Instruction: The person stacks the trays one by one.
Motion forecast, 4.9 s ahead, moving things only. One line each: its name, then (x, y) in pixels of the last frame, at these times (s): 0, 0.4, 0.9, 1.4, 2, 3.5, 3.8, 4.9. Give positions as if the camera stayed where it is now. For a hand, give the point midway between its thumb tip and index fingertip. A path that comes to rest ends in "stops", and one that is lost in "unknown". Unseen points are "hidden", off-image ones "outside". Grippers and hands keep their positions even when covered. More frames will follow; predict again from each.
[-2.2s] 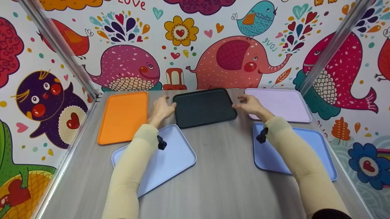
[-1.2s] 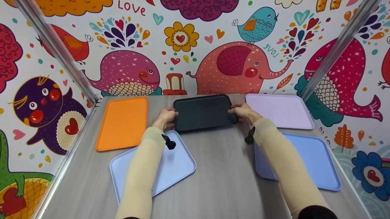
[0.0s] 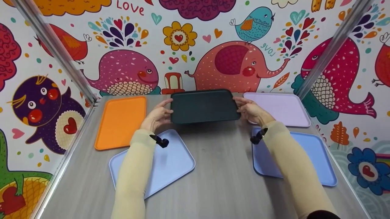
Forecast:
black tray: (205, 106) (203, 105) (203, 99) (207, 100) (210, 100) (201, 110) (205, 109) (207, 116)
left hand: (172, 107) (170, 108) (172, 106) (178, 108) (178, 109) (178, 104) (181, 106) (185, 114)
right hand: (236, 107) (237, 105) (232, 108) (216, 113) (221, 113) (227, 111) (228, 111) (228, 116)

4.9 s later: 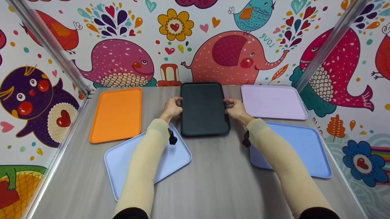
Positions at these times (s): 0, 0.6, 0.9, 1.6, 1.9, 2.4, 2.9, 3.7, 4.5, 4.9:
left hand: (181, 107) (183, 109) (183, 109) (181, 112) (174, 112) (156, 123) (137, 137) (110, 155) stops
right hand: (225, 108) (226, 110) (226, 110) (225, 110) (220, 112) (211, 123) (198, 137) (188, 147) (183, 151) (185, 150)

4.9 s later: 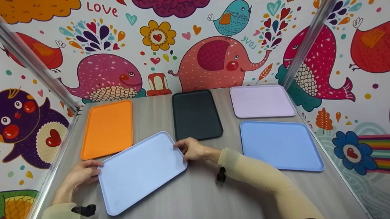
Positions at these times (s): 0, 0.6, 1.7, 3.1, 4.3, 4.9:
pale blue tray: (142, 171) (140, 161) (141, 128) (153, 109) (158, 109) (158, 108)
left hand: (103, 172) (101, 159) (99, 131) (117, 124) (126, 110) (134, 105)
right hand: (179, 158) (178, 149) (183, 112) (173, 115) (182, 110) (184, 106)

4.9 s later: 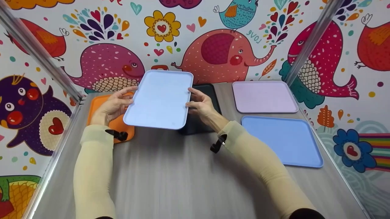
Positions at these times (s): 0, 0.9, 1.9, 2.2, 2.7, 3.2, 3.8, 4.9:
pale blue tray: (160, 99) (173, 100) (196, 104) stops
left hand: (136, 96) (149, 102) (175, 110) (178, 113) (177, 112) (176, 113) (179, 110) (202, 107)
right hand: (186, 99) (197, 99) (218, 103) (220, 106) (219, 106) (219, 106) (221, 109) (252, 109)

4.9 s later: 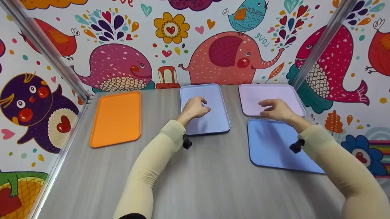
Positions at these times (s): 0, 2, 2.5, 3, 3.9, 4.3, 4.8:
darker blue tray: (288, 145) (288, 146) (287, 144) (285, 141) (276, 128) (270, 115) (261, 98)
left hand: (208, 109) (253, 140) (251, 140) (248, 135) (239, 120) (234, 113) (230, 105)

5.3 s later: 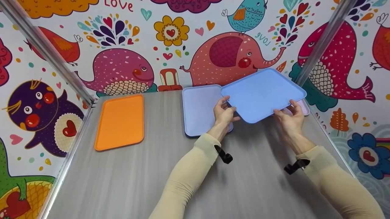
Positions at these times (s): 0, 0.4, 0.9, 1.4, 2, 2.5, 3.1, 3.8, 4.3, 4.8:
darker blue tray: (263, 94) (259, 95) (260, 94) (257, 96) (240, 106) (232, 105) (218, 105) (208, 107) (207, 108) (206, 109)
left hand: (233, 105) (232, 106) (231, 103) (215, 92) (213, 98) (208, 101) (195, 108) (186, 112) (185, 114) (186, 116)
right hand: (282, 108) (278, 109) (280, 106) (282, 104) (268, 107) (259, 104) (241, 104) (230, 105) (226, 105) (226, 107)

